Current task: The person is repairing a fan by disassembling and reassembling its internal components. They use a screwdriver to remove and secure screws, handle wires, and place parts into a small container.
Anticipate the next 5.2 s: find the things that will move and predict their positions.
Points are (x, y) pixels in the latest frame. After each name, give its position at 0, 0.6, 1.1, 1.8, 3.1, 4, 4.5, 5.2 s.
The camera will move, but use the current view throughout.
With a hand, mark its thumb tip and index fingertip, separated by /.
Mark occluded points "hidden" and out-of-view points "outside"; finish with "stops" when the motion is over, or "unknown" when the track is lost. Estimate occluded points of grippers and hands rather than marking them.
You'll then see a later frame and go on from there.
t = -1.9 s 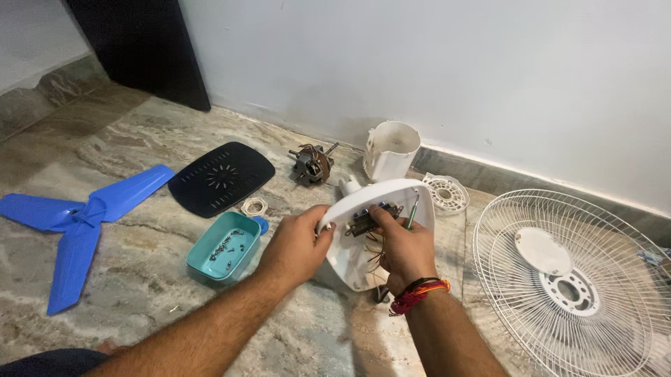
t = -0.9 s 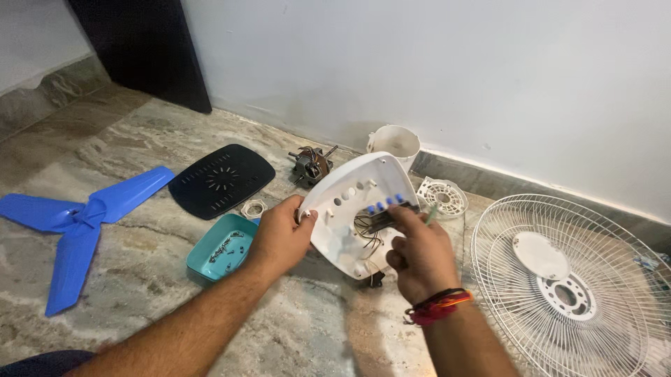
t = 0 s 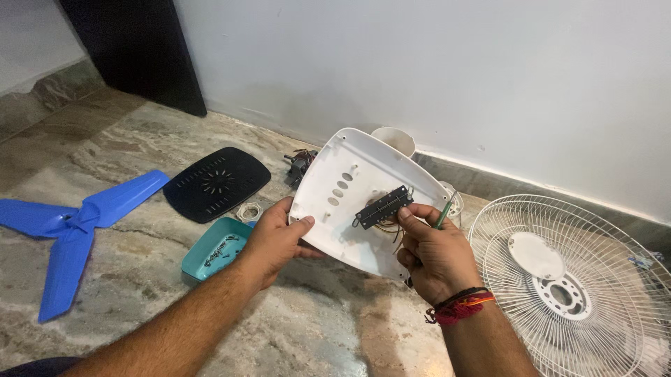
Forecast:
white plastic fan base: (362, 204) (356, 200) (347, 190) (340, 183) (337, 246) (340, 251) (323, 243) (336, 213)
switch assembly with blue buttons: (383, 208) (416, 209) (452, 237) (409, 286) stops
green screwdriver: (445, 213) (460, 204) (482, 211) (431, 254) (424, 258) hidden hidden hidden
teal container of screws: (218, 251) (218, 251) (218, 251) (218, 251) (218, 251) (218, 251) (238, 253) (272, 245)
black wired capacitor: (395, 274) (410, 268) (404, 255) (405, 237) (374, 188) (388, 199) (358, 186) (390, 184)
left hand: (311, 218)/(313, 207) (302, 216)/(295, 198) (294, 213)/(289, 197) (293, 211)/(283, 194) (291, 217)/(292, 205) (255, 212)/(241, 214) (227, 235)/(228, 219) (265, 237)/(265, 219)
right hand: (405, 211)/(408, 211) (427, 193)/(433, 189) (462, 211)/(454, 223) (401, 250)/(424, 259) (416, 250)/(408, 253) (398, 252)/(405, 250) (369, 242)/(389, 238) (398, 234)/(414, 239)

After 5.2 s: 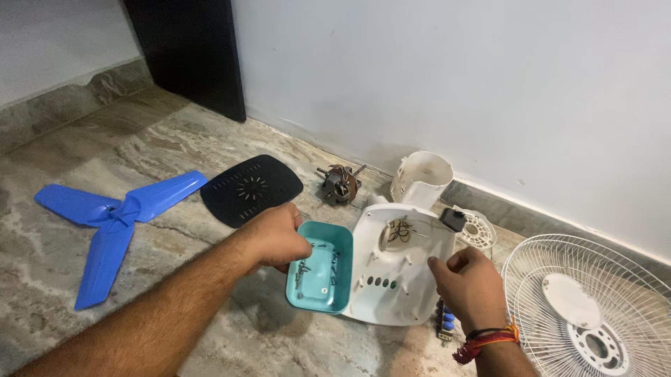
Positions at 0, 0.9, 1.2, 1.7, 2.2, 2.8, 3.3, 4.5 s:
teal container of screws: (320, 267) (338, 290) (341, 292) (347, 295) (343, 283) stops
left hand: (300, 252)/(300, 232) (322, 271)/(315, 256) (324, 276)/(320, 261) (328, 278)/(326, 266) (322, 265)/(316, 255) (323, 267)/(317, 256) (324, 266)/(317, 255) (326, 270)/(323, 257)
right hand: (432, 262)/(448, 269) (354, 290)/(352, 276) (355, 291)/(360, 283) (359, 291)/(364, 288) (391, 261)/(386, 258) (402, 257)/(400, 239) (402, 255)/(397, 245) (385, 263)/(378, 257)

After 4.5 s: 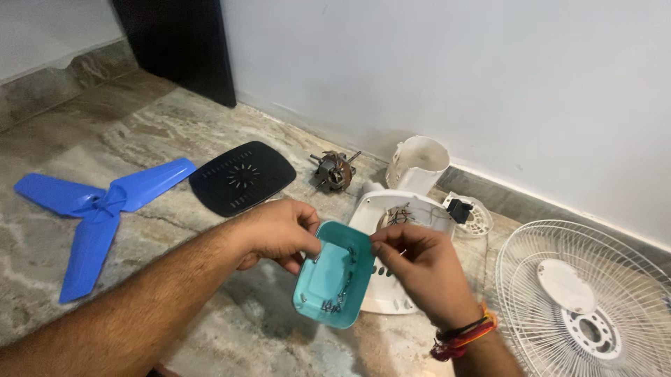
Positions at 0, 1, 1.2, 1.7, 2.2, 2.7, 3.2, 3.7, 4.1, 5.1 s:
teal container of screws: (335, 274) (334, 275) (336, 275) (335, 274) (329, 281) (331, 280) (323, 278) (267, 252) (265, 248) (269, 243)
left hand: (316, 257)/(314, 244) (319, 255)/(315, 241) (318, 255)/(314, 242) (319, 256)/(315, 241) (322, 263)/(319, 246) (325, 262)/(320, 245) (310, 257)/(310, 243) (254, 236)/(255, 229) (261, 221)/(255, 209) (351, 242)/(360, 183)
right hand: (377, 249)/(370, 243) (374, 261)/(371, 254) (381, 256)/(377, 252) (376, 260)/(373, 256) (345, 283)/(340, 271) (354, 281)/(348, 269) (368, 270)/(368, 268) (413, 246)/(405, 245) (434, 235)/(429, 237) (463, 243)/(460, 241)

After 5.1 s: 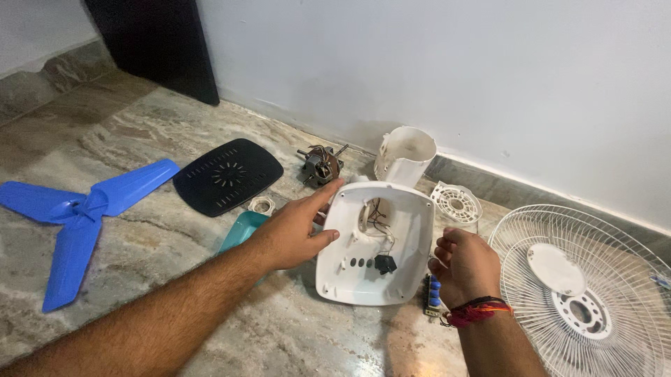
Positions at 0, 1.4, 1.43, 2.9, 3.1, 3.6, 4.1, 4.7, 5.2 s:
black wired capacitor: (385, 264) (378, 236) (377, 239) hidden hidden hidden (373, 249) (373, 233) (365, 229)
left hand: (336, 236)/(343, 176) (341, 241)/(348, 195) (341, 242)/(348, 197) (337, 233)/(342, 182) (332, 229)/(344, 183) (337, 227)/(344, 174) (338, 225)/(328, 177) (330, 232)/(333, 202) (333, 237)/(355, 218)
right hand: (448, 232)/(445, 230) (384, 233)/(394, 227) (383, 233)/(396, 226) (366, 223)/(371, 224) (361, 218)/(366, 219) (361, 218)/(369, 216) (387, 261)/(396, 257) (365, 241)/(377, 234) (358, 233)/(365, 236)

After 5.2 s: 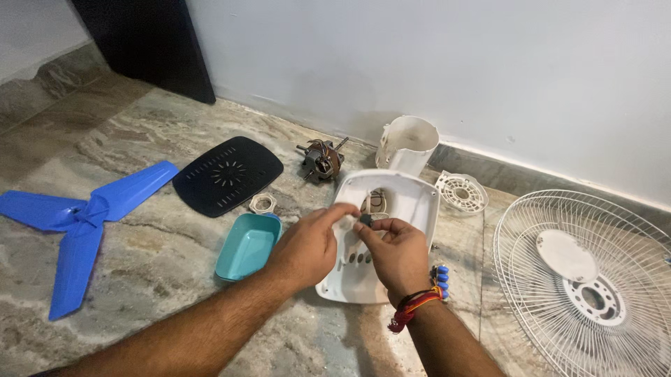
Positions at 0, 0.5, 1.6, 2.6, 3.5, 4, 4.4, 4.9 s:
white plastic fan base: (377, 236) (375, 244) (369, 249) (377, 256) (374, 253) stops
black wired capacitor: (366, 221) (374, 208) (366, 217) (374, 224) stops
small metal screw: hidden hidden hidden hidden hidden hidden (394, 207) (378, 202)
left hand: (333, 231)/(355, 210) (336, 205)/(354, 200) (351, 230)/(358, 214) (361, 237)/(366, 218) (361, 236)/(365, 222) stops
right hand: (358, 226)/(366, 228) (379, 207)/(376, 222) (367, 218)/(373, 231) (375, 218)/(387, 235) (367, 219)/(381, 231) (412, 203)/(400, 206) (421, 200)/(407, 190) (388, 207)/(382, 198)

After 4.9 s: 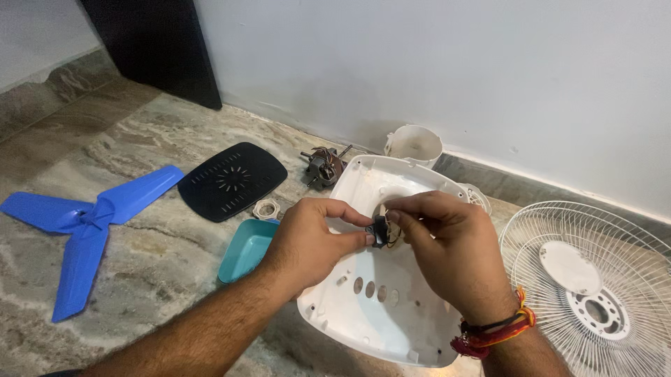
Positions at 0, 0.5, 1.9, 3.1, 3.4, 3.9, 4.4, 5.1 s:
white plastic fan base: (383, 261) (381, 262) (383, 264) (383, 261) (383, 257) (380, 252) (379, 248) (376, 240)
black wired capacitor: (380, 230) (376, 238) (380, 244) (379, 242) (375, 235) (377, 230) (371, 228) (370, 212)
small metal screw: (386, 213) (371, 224) hidden hidden (369, 222) hidden hidden hidden
left hand: (369, 244)/(368, 233) (370, 243)/(368, 233) (370, 240)/(367, 236) (371, 241)/(368, 234) (368, 237)/(366, 228) (363, 232)/(361, 227) (360, 229)/(358, 225) (355, 224)/(357, 217)
right hand: (396, 217)/(390, 208) (380, 235)/(380, 220) (373, 227)/(372, 207) (376, 225)/(375, 202) (380, 222)/(379, 195) (382, 222)/(380, 198) (373, 244)/(371, 208) (377, 217)/(377, 204)

